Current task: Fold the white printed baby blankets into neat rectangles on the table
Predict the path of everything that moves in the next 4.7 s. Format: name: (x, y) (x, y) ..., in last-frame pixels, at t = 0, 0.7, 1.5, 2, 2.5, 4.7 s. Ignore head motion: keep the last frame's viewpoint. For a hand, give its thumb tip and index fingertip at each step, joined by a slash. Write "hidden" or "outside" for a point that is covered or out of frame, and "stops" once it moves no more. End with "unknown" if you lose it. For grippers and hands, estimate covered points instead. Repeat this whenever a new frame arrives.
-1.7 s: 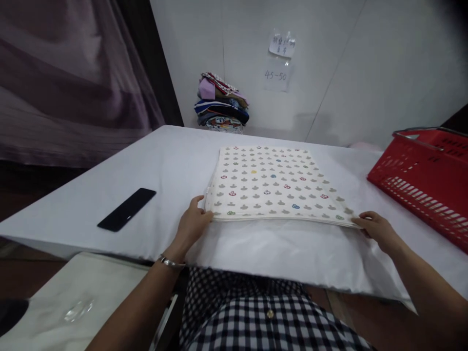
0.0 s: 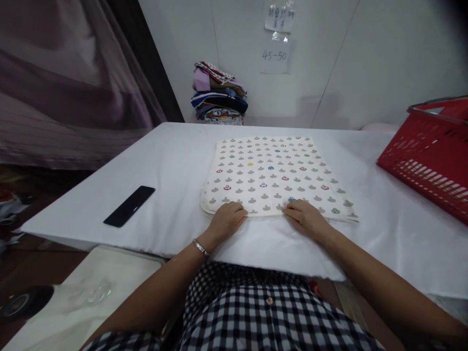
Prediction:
left hand: (246, 217)/(247, 216) (246, 212)/(245, 213) (248, 215)/(247, 217) (245, 218)/(255, 210) (241, 221)/(252, 211) (205, 220)/(212, 217)
right hand: (288, 215)/(281, 214) (291, 211)/(282, 210) (287, 215)/(282, 213) (291, 214)/(279, 210) (296, 222)/(280, 214) (323, 221)/(314, 207)

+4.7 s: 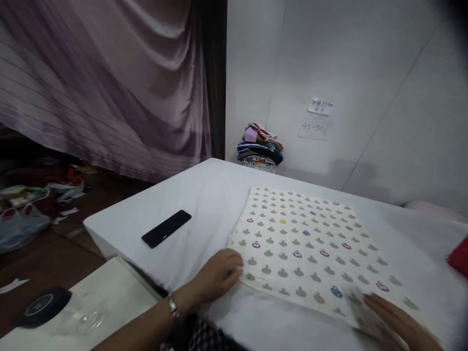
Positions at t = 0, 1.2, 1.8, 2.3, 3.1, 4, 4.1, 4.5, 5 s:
white printed baby blanket: (307, 242) (303, 240) (303, 240) (304, 240) (298, 239) stops
left hand: (238, 271)/(245, 269) (247, 207)/(245, 208) (248, 204)/(244, 205) (259, 208)/(256, 200) (259, 211)/(253, 201) (269, 193)/(262, 187) (269, 193)/(262, 187) (269, 192)/(263, 186) (255, 234)/(256, 220)
right hand: (383, 331)/(370, 302) (252, 289)/(243, 263) (251, 289)/(242, 264) (252, 285)/(244, 258) (332, 206)/(336, 201) (300, 198)/(302, 194) (306, 199)/(308, 194) (328, 205)/(332, 202) (380, 281)/(377, 266)

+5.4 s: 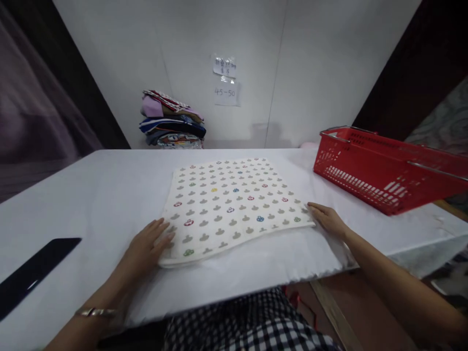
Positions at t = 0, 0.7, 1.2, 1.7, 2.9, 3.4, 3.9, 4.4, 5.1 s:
left hand: (170, 235)/(171, 226) (241, 241)/(241, 241) (246, 240)/(243, 240) (245, 237)/(244, 237) (242, 240)/(247, 238) (249, 241)/(252, 241) (248, 246)/(251, 248) (255, 242)/(253, 243) (250, 238)/(253, 240)
right hand: (311, 209)/(306, 205) (286, 230)/(280, 228) (287, 229)/(280, 225) (285, 230)/(277, 228) (285, 232)/(277, 231) (287, 231)/(277, 229) (290, 237)/(281, 235) (290, 238)/(282, 233) (287, 233)/(283, 235)

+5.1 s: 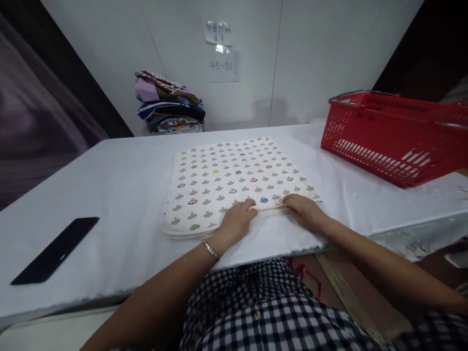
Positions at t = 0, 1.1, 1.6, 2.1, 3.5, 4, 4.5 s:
left hand: (250, 213)/(254, 215) (257, 217)/(258, 219) (253, 216)/(255, 219) (253, 216)/(257, 217) (254, 226)/(258, 225) (220, 233)/(225, 229) (167, 232)/(172, 226)
right hand: (289, 207)/(284, 210) (289, 210)/(283, 210) (314, 204)/(305, 198) (315, 192)/(318, 196) (320, 198)/(327, 203) unknown

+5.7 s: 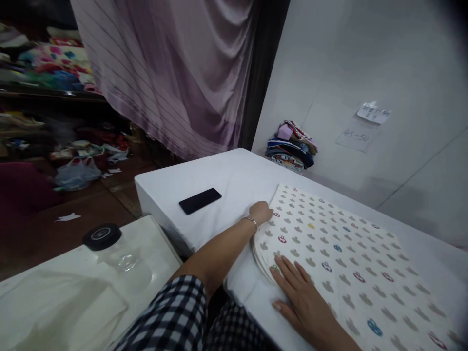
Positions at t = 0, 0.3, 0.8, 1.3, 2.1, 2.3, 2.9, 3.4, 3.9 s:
left hand: (271, 211)/(266, 210) (272, 211)/(266, 210) (271, 210)/(268, 206) (268, 210)/(266, 207) (271, 202)/(269, 196) (276, 199)/(271, 195) (275, 195)/(272, 191) (270, 214)/(266, 204) (267, 225)/(261, 214)
right hand: (276, 304)/(269, 270) (276, 305)/(269, 271) (276, 305)/(269, 270) (277, 305)/(269, 271) (272, 303)/(269, 270) (274, 294)/(268, 272) (275, 291)/(269, 270) (278, 305)/(270, 269) unknown

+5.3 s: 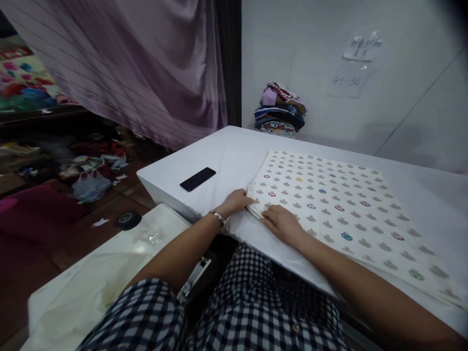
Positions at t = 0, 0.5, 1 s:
left hand: (253, 201)/(249, 201) (257, 211)/(251, 196) (254, 211)/(248, 196)

